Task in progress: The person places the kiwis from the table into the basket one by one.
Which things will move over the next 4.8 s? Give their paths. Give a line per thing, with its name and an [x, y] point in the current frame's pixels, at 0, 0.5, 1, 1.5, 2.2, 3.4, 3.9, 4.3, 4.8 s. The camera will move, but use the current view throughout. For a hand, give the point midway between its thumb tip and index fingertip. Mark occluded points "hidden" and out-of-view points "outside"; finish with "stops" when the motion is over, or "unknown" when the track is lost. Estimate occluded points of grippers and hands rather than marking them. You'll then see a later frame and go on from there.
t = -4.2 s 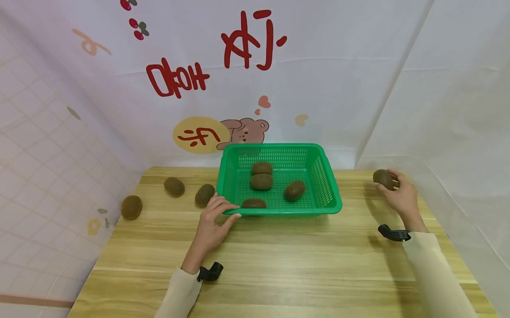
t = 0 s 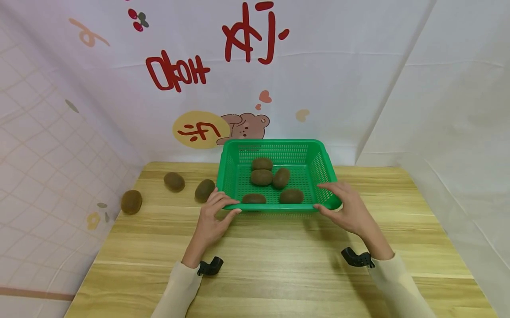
right hand: [318, 198] [319, 210] stops

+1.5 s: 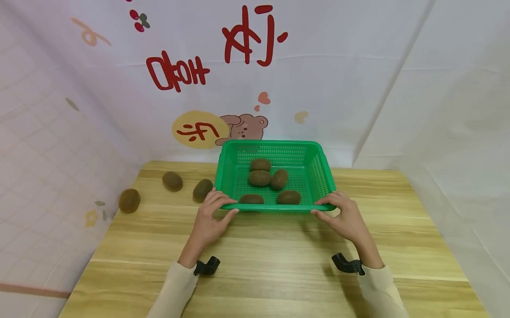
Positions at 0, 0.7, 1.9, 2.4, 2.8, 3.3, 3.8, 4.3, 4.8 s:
brown kiwi: [202, 190] [202, 190] [202, 190] [202, 189] [202, 188] [202, 186] [202, 178] [205, 173] [217, 171]
left hand: [237, 208] [230, 196] [203, 178] [204, 185] [205, 185] [204, 182] [203, 174] [206, 169] [220, 168]

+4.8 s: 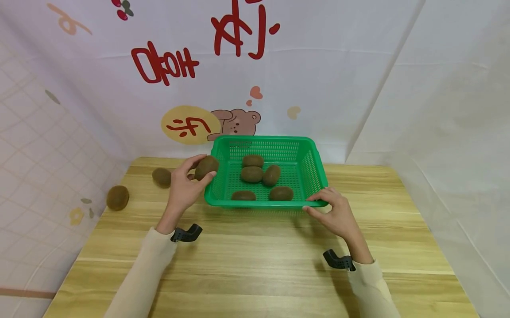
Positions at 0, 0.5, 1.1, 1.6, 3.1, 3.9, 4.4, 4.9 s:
brown kiwi: [206, 168] [219, 170] [233, 170] stops
left hand: [210, 165] [224, 166] [225, 168] [208, 162] [177, 165] [166, 173] [164, 176] [168, 175]

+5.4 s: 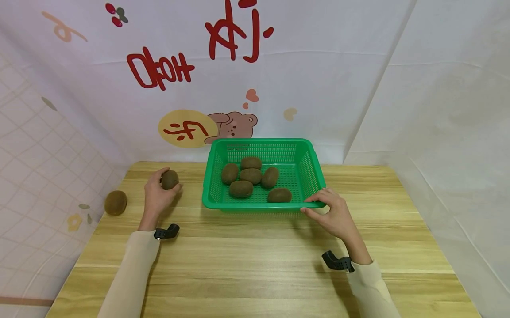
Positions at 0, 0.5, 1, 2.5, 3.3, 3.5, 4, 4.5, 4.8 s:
brown kiwi: [169, 179] [176, 177] [183, 174] [212, 173] [232, 200] stops
left hand: [173, 176] [181, 173] [188, 169] [220, 169] [230, 173] [227, 173] [217, 173] [204, 171] [198, 171]

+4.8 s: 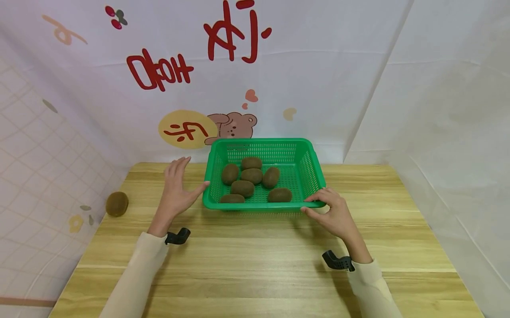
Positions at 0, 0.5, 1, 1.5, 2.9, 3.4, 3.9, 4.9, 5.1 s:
brown kiwi: [116, 204] [116, 204] [116, 204] [116, 204] [116, 204] [117, 202] [124, 202] [141, 193] [145, 193]
left hand: [198, 171] [189, 172] [175, 175] [157, 178] [119, 193] [116, 198] [123, 196] [141, 189] [146, 188]

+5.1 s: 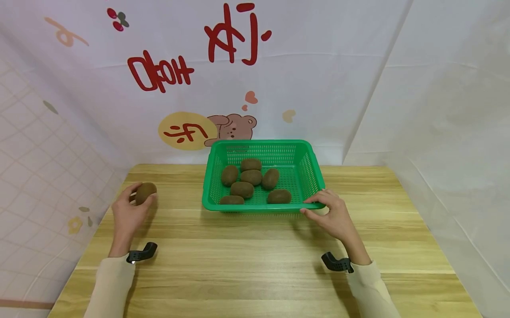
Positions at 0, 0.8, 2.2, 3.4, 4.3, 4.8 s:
brown kiwi: [145, 193] [160, 190] [182, 181] [209, 175] [242, 177] [253, 181]
left hand: [146, 189] [161, 186] [184, 177] [213, 172] [247, 174] [259, 178]

